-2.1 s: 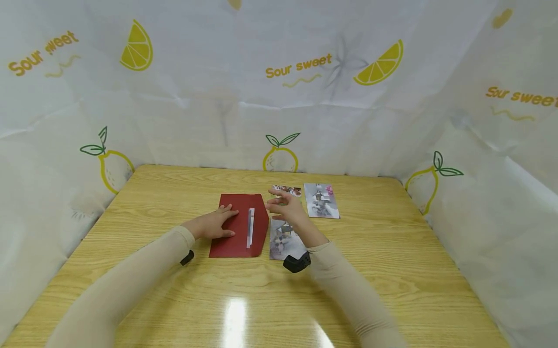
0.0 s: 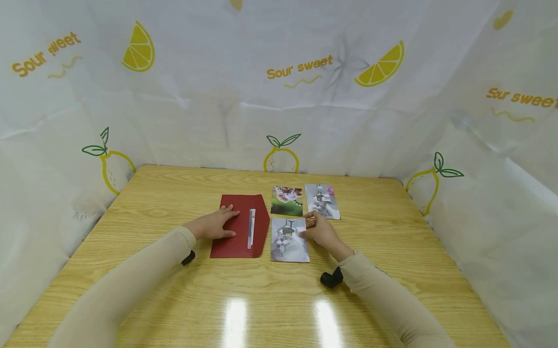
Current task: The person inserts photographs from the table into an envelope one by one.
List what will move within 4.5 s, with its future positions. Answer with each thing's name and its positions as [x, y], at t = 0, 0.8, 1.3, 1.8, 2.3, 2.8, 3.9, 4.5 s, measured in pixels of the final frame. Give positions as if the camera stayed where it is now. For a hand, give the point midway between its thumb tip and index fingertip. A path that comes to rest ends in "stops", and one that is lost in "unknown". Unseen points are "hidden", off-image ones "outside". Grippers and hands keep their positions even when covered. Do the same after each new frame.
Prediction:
gray photograph with pale blossoms: [289, 240] [292, 231] [283, 221] [275, 222] [272, 220] [271, 223] [264, 228] [262, 228]
right hand: [308, 226] [312, 212] [308, 204] [299, 206] [296, 206] [294, 208] [284, 211] [282, 211]

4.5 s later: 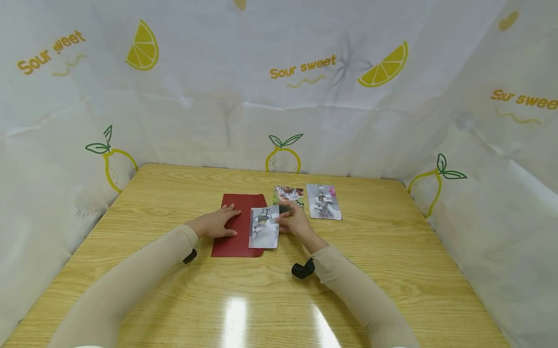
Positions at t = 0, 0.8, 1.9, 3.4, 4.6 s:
right hand: [283, 211] [279, 211] [273, 209] [273, 212] [266, 213]

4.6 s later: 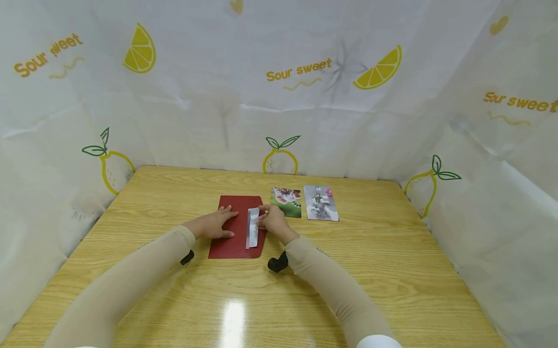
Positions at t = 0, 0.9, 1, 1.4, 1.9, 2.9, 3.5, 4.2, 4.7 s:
right hand: [263, 215] [259, 214] [258, 214] [257, 215] [257, 217] [261, 212] [301, 189] [342, 200] [340, 207]

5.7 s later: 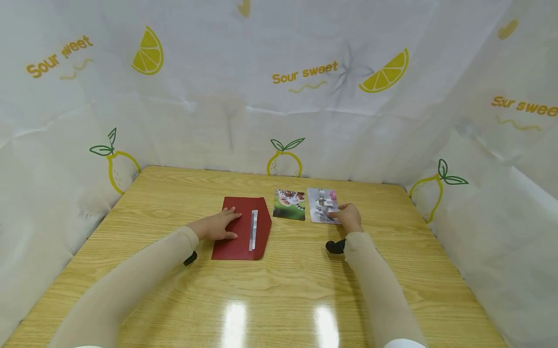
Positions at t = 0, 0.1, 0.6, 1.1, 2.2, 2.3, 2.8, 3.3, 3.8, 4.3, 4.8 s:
gray photograph with bright pink flower: [323, 206] [323, 206] [323, 205] [329, 202] [282, 207] [280, 210] [273, 223] [269, 227] [269, 227] [266, 228] [263, 229]
right hand: [341, 213] [341, 213] [344, 214] [349, 206] [302, 217] [298, 220] [291, 231] [287, 234] [284, 234] [283, 235] [278, 235]

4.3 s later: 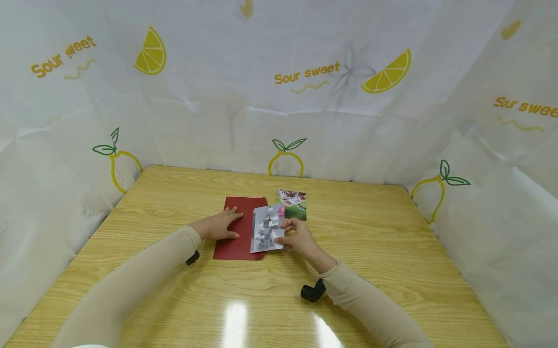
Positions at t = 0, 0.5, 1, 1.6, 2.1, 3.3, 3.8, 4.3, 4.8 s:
gray photograph with bright pink flower: [268, 228] [265, 229] [262, 228] [261, 228] [261, 228] [260, 228] stops
right hand: [284, 235] [279, 235] [273, 234] [274, 227] [276, 225] [274, 229] [274, 229] [270, 230] [266, 231]

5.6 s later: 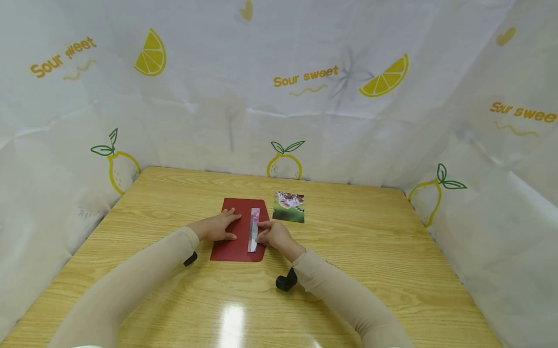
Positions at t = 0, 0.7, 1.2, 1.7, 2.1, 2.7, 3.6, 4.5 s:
right hand: [262, 232] [261, 232] [260, 232] [261, 232] [273, 222] [308, 204] [305, 214] [310, 208]

